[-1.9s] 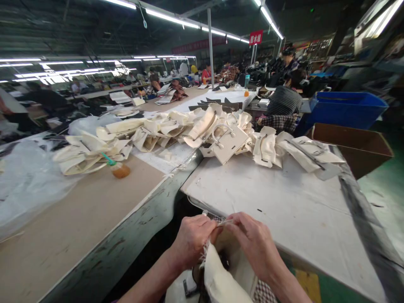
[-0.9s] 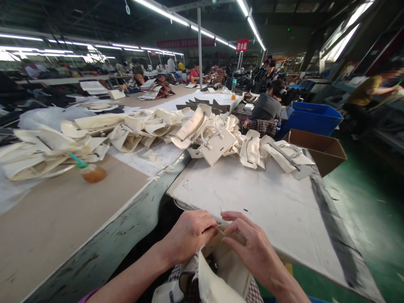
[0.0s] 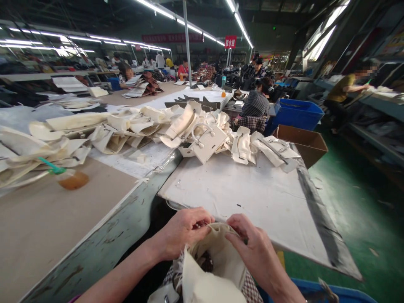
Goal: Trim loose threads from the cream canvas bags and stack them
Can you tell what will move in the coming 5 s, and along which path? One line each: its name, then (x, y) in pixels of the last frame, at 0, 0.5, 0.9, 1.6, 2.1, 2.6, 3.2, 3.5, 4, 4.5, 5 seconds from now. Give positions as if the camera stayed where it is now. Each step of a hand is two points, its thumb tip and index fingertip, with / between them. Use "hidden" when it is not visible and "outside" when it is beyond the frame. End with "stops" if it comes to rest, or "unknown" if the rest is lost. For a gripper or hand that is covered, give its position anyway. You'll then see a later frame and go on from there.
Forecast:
cream canvas bag with frayed flap: (213, 268) (213, 272) (215, 278) (216, 273) (216, 274) (230, 281) (227, 280) (226, 277) (227, 277) (224, 274) (221, 272)
left hand: (208, 228)/(213, 233) (210, 234)/(210, 242) (209, 235)/(207, 241) (209, 234)/(209, 242) (210, 234)/(213, 242) (220, 239)/(220, 249) (215, 235)/(217, 244) (217, 236)/(218, 245) (218, 236)/(219, 245) (217, 233)/(218, 243) (216, 236)/(217, 241)
right hand: (229, 233)/(226, 231) (231, 232)/(223, 235) (220, 233)/(221, 237) (233, 241)/(234, 233) (240, 236)/(233, 239) (251, 242)/(243, 248) (247, 253)/(245, 259) (249, 246)/(247, 253) (244, 249)/(244, 246) (240, 244)/(244, 247) (237, 240)/(238, 247)

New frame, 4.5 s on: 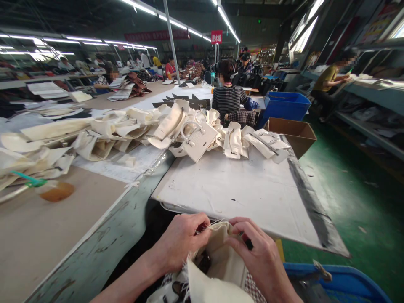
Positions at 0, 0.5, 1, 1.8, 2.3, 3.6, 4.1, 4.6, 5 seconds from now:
cream canvas bag with frayed flap: (215, 269) (212, 268) (213, 270) (213, 275) (216, 276) (216, 276) (210, 276) (198, 270) (194, 267)
left hand: (206, 231)/(208, 239) (206, 233)/(208, 238) (207, 232)/(223, 236) (212, 236)/(214, 234) (218, 238)/(217, 241) (220, 232)/(220, 227) (200, 249)/(214, 254) (190, 249)/(202, 247) (202, 246)/(201, 242)
right hand: (230, 238)/(234, 241) (227, 235)/(228, 242) (229, 236)/(230, 248) (228, 238)/(229, 247) (233, 240)/(228, 247) (232, 231)/(231, 240) (231, 231)/(230, 239) (225, 243)/(228, 252) (223, 232)/(225, 240)

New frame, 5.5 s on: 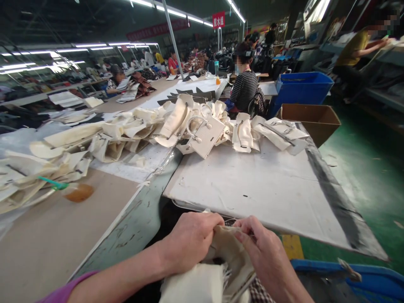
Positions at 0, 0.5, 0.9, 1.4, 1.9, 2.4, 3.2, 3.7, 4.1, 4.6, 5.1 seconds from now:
cream canvas bag with frayed flap: (211, 271) (214, 264) (216, 262) (216, 269) (221, 280) (224, 288) (227, 282) (223, 276) (225, 278) (220, 264) (225, 260)
left hand: (208, 229)/(221, 234) (229, 237)/(227, 236) (228, 230)/(223, 238) (231, 233)/(220, 240) (237, 240)/(238, 239) (243, 243)/(236, 242) (251, 241)/(250, 241) (251, 241)/(252, 242) (250, 242)/(251, 247) (239, 222)/(236, 225) (206, 204)/(200, 214)
right hand: (239, 231)/(243, 241) (241, 230)/(249, 238) (240, 227)/(249, 236) (239, 234)/(246, 242) (242, 242)/(252, 252) (248, 255)/(268, 251) (261, 255)/(258, 254) (260, 248)/(257, 257) (258, 246)/(262, 256) (279, 222)/(268, 220) (279, 269)/(285, 295)

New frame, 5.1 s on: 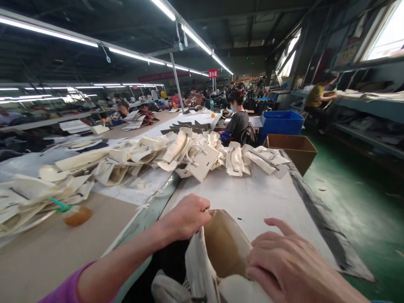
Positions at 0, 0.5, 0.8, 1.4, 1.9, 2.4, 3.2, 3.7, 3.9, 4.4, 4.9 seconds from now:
cream canvas bag with frayed flap: (218, 257) (227, 292) (215, 283) (214, 283) (219, 288) (222, 287) (226, 288) (222, 291) (217, 294) (218, 294) (220, 292)
left hand: (204, 215)/(199, 222) (197, 256)/(192, 266) (194, 248)/(200, 237) (203, 239)/(204, 244) (208, 243)/(211, 254) (208, 241)/(213, 248) (211, 242)/(211, 247) (214, 251)/(213, 240) (210, 265)/(212, 246) (202, 255)/(210, 257) (208, 250)/(211, 259)
right hand: (255, 258)/(261, 280) (251, 278)/(247, 257) (245, 269)/(237, 248) (241, 264)/(234, 252) (244, 261)/(237, 249) (243, 263)/(237, 255) (240, 263)/(229, 254) (234, 263)/(225, 263) (225, 257)/(225, 266) (224, 256)/(228, 268) unknown

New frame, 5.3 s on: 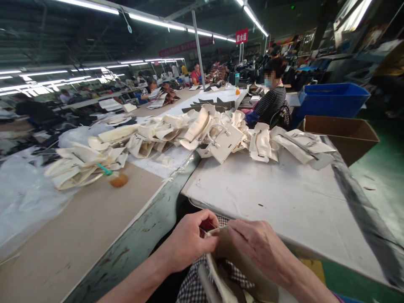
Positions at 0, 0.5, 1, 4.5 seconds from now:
cream canvas bag with frayed flap: (235, 271) (230, 252) (226, 248) hidden
left hand: (219, 239)/(219, 234) (220, 219)/(218, 219) (224, 218)/(222, 222) (215, 139)/(213, 139)
right hand: (233, 231)/(238, 247) (236, 221)/(241, 236) (231, 218)/(239, 232) unknown

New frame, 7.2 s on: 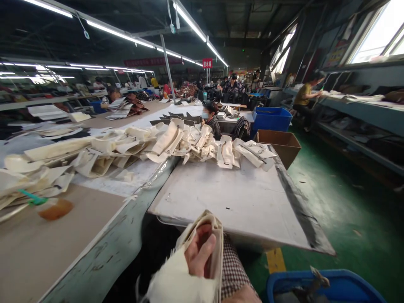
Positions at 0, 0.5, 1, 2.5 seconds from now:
cream canvas bag with handles: (196, 265) (197, 267) (194, 262) (198, 253)
left hand: (213, 237)/(214, 228) (220, 261)/(217, 237) unknown

